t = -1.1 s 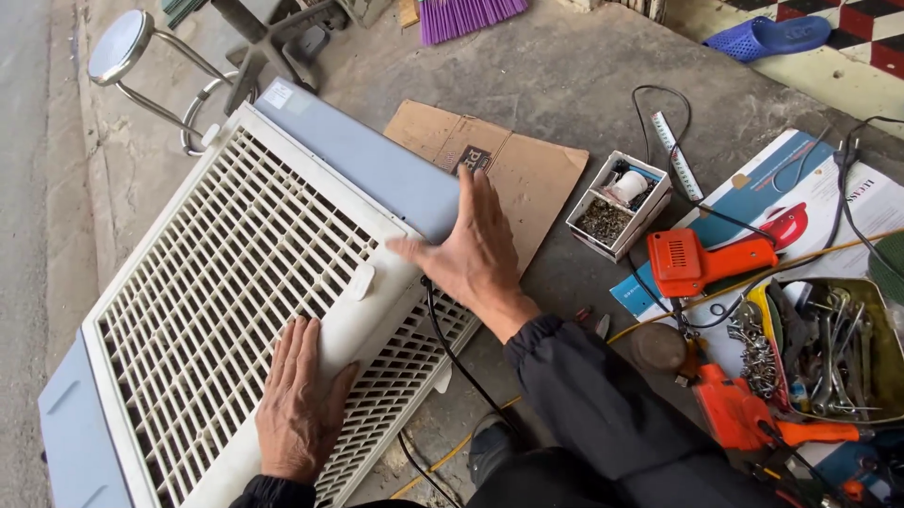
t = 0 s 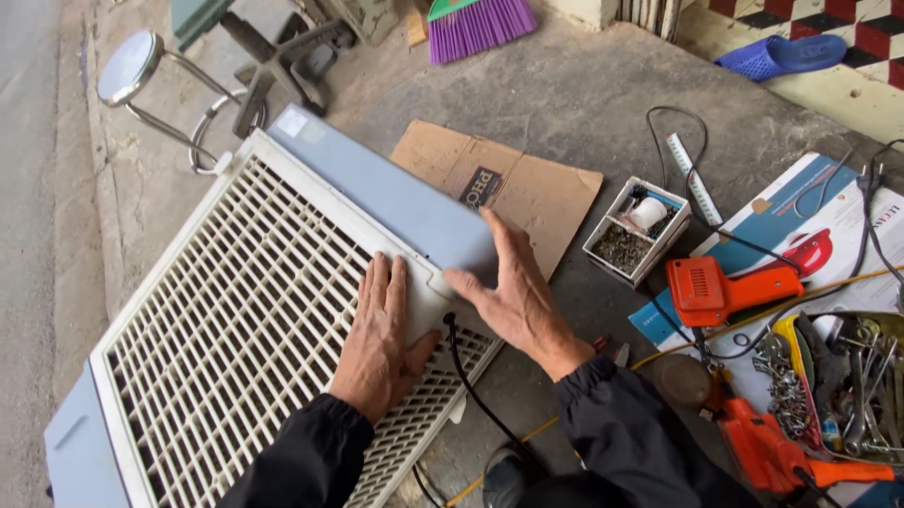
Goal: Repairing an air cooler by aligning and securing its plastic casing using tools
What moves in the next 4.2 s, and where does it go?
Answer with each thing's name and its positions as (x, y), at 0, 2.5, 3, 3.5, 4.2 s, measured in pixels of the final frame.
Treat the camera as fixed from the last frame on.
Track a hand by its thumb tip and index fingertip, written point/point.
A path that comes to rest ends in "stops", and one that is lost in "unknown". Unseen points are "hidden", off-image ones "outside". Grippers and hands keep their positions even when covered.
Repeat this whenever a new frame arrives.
hammer with wooden handle: hidden outside outside (730, 425) (468, 243)
right hand: (445, 271)/(484, 206) outside unknown

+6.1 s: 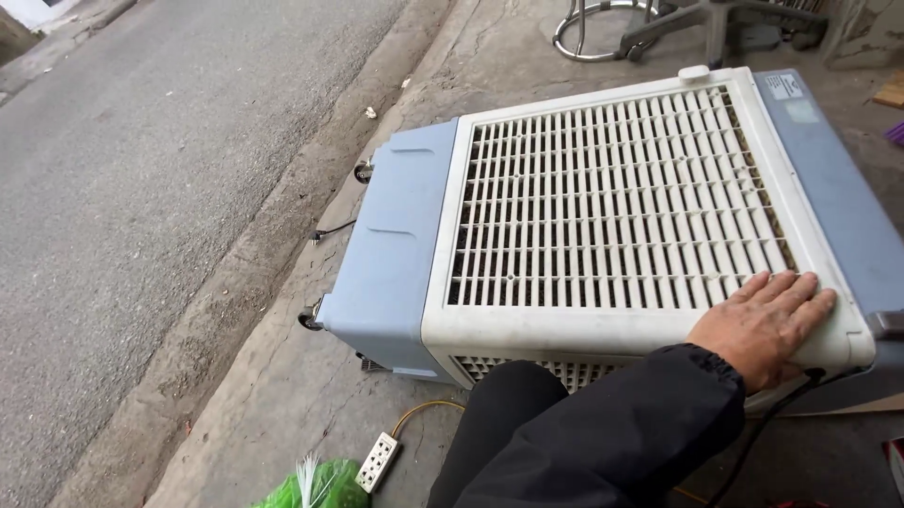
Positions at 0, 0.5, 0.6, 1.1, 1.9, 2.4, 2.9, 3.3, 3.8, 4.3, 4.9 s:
left hand: (791, 368)/(833, 292) (791, 381)/(823, 296) (776, 371)/(805, 301) (804, 385)/(854, 314) (811, 359)/(829, 319) (819, 359)/(798, 279) (822, 356)/(810, 279) (830, 359)/(819, 276) (885, 300)/(848, 241) (858, 291)/(848, 257) (502, 291)/(476, 257)

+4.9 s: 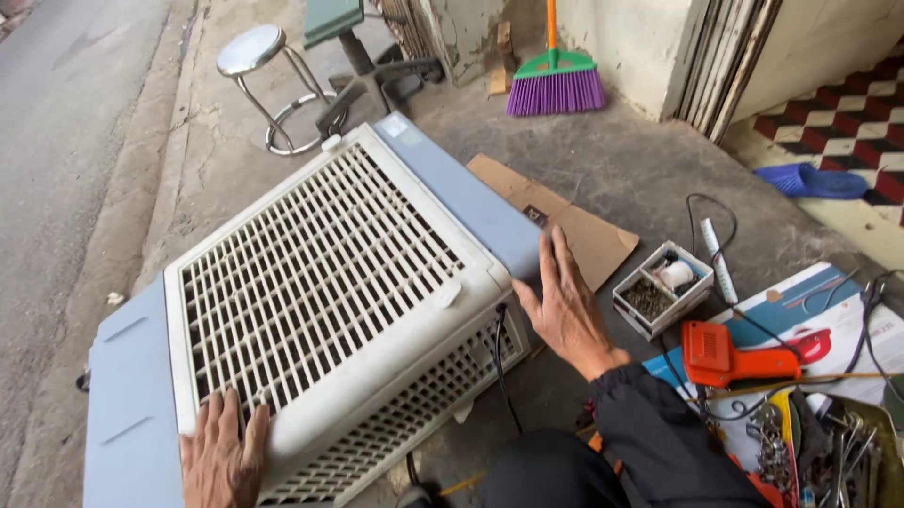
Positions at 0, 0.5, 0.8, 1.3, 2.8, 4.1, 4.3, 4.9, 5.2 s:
left hand: (261, 407)/(229, 391) (245, 430)/(230, 402) (237, 431)/(225, 402) (203, 462)/(178, 436) (161, 486)/(162, 467) (495, 331)/(462, 284) (496, 331)/(462, 286) (497, 323)/(466, 277) (496, 321)/(464, 275)
right hand: (517, 290)/(540, 238) (520, 283)/(546, 238) (521, 282)/(546, 236) (495, 282)/(527, 228) (537, 241)/(557, 206) (539, 299)/(558, 237) (540, 297)/(559, 237) outside outside

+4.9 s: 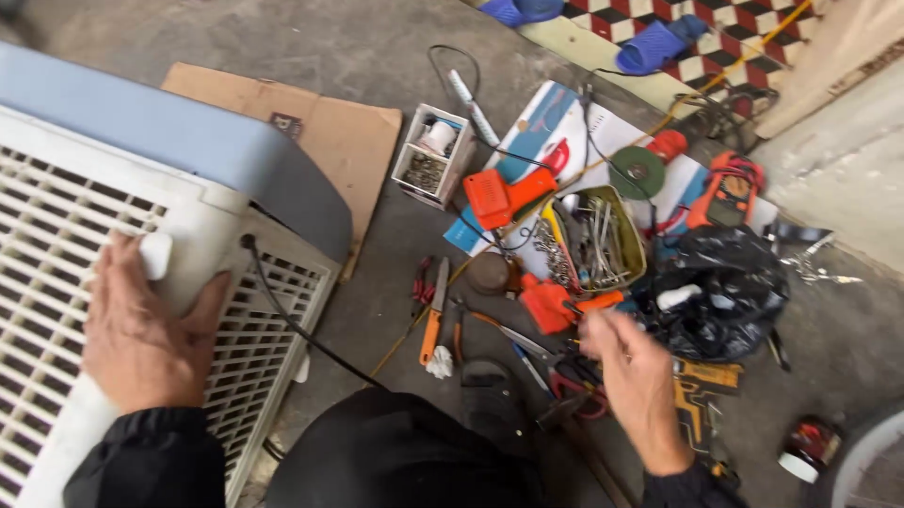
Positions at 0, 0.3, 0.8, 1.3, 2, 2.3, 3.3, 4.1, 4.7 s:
knife with orange handle: (434, 313) (434, 313) (427, 312) (330, 304) (310, 284) (312, 266) (260, 269) (266, 250) (267, 238)
right hand: (592, 327)/(581, 320) (560, 406)/(562, 397) (414, 330)/(441, 330) (358, 336)/(361, 327) (345, 311)/(346, 298) (344, 285)/(343, 265) (292, 274)/(305, 252) (297, 236)/(295, 249) (271, 231)/(282, 211)

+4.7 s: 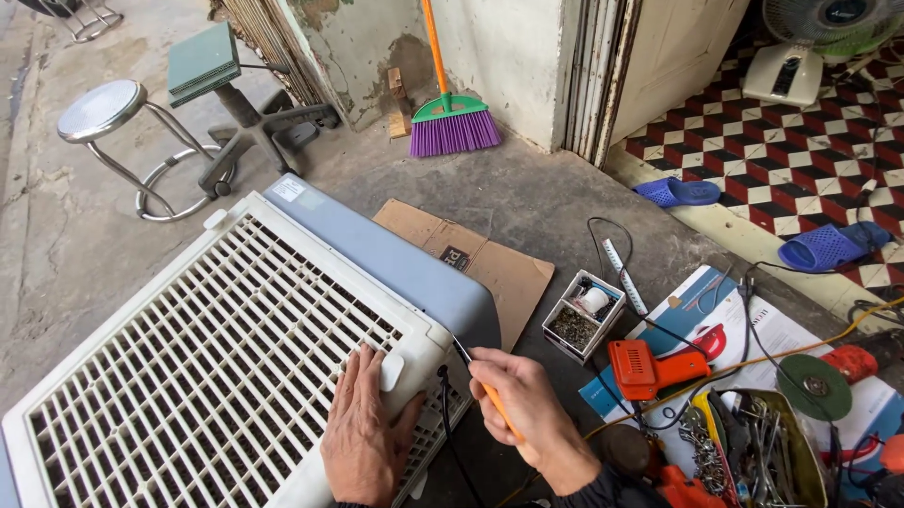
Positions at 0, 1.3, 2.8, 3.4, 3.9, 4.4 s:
knife with orange handle: (482, 381) (470, 389) (505, 384) (552, 481) stops
left hand: (420, 397)/(380, 356) (417, 402)/(380, 365) (427, 425)/(383, 368) stops
right hand: (472, 367)/(472, 345) (501, 433)/(494, 417) (488, 402)/(492, 419) (491, 420)/(484, 408) (442, 339)/(472, 287) (436, 367)/(501, 327)

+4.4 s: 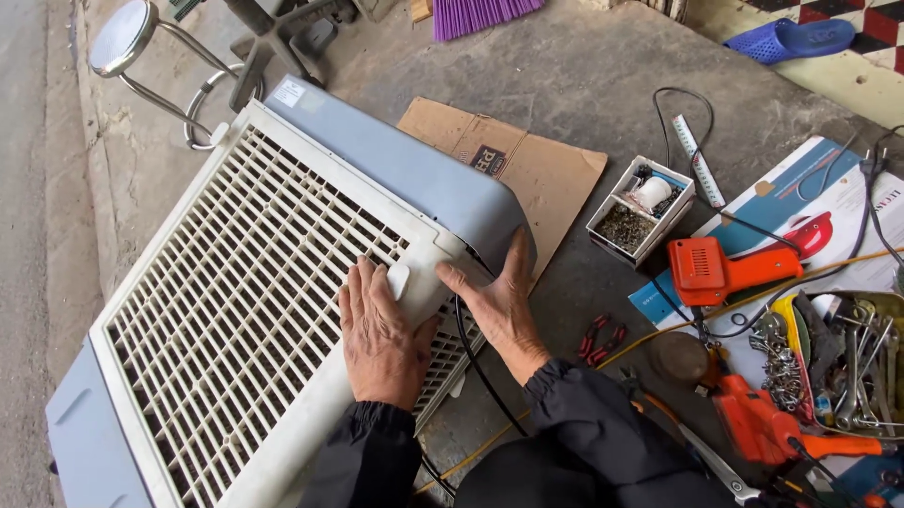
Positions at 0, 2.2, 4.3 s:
left hand: (440, 325)/(386, 273) (440, 293)/(391, 263) (450, 297)/(400, 267)

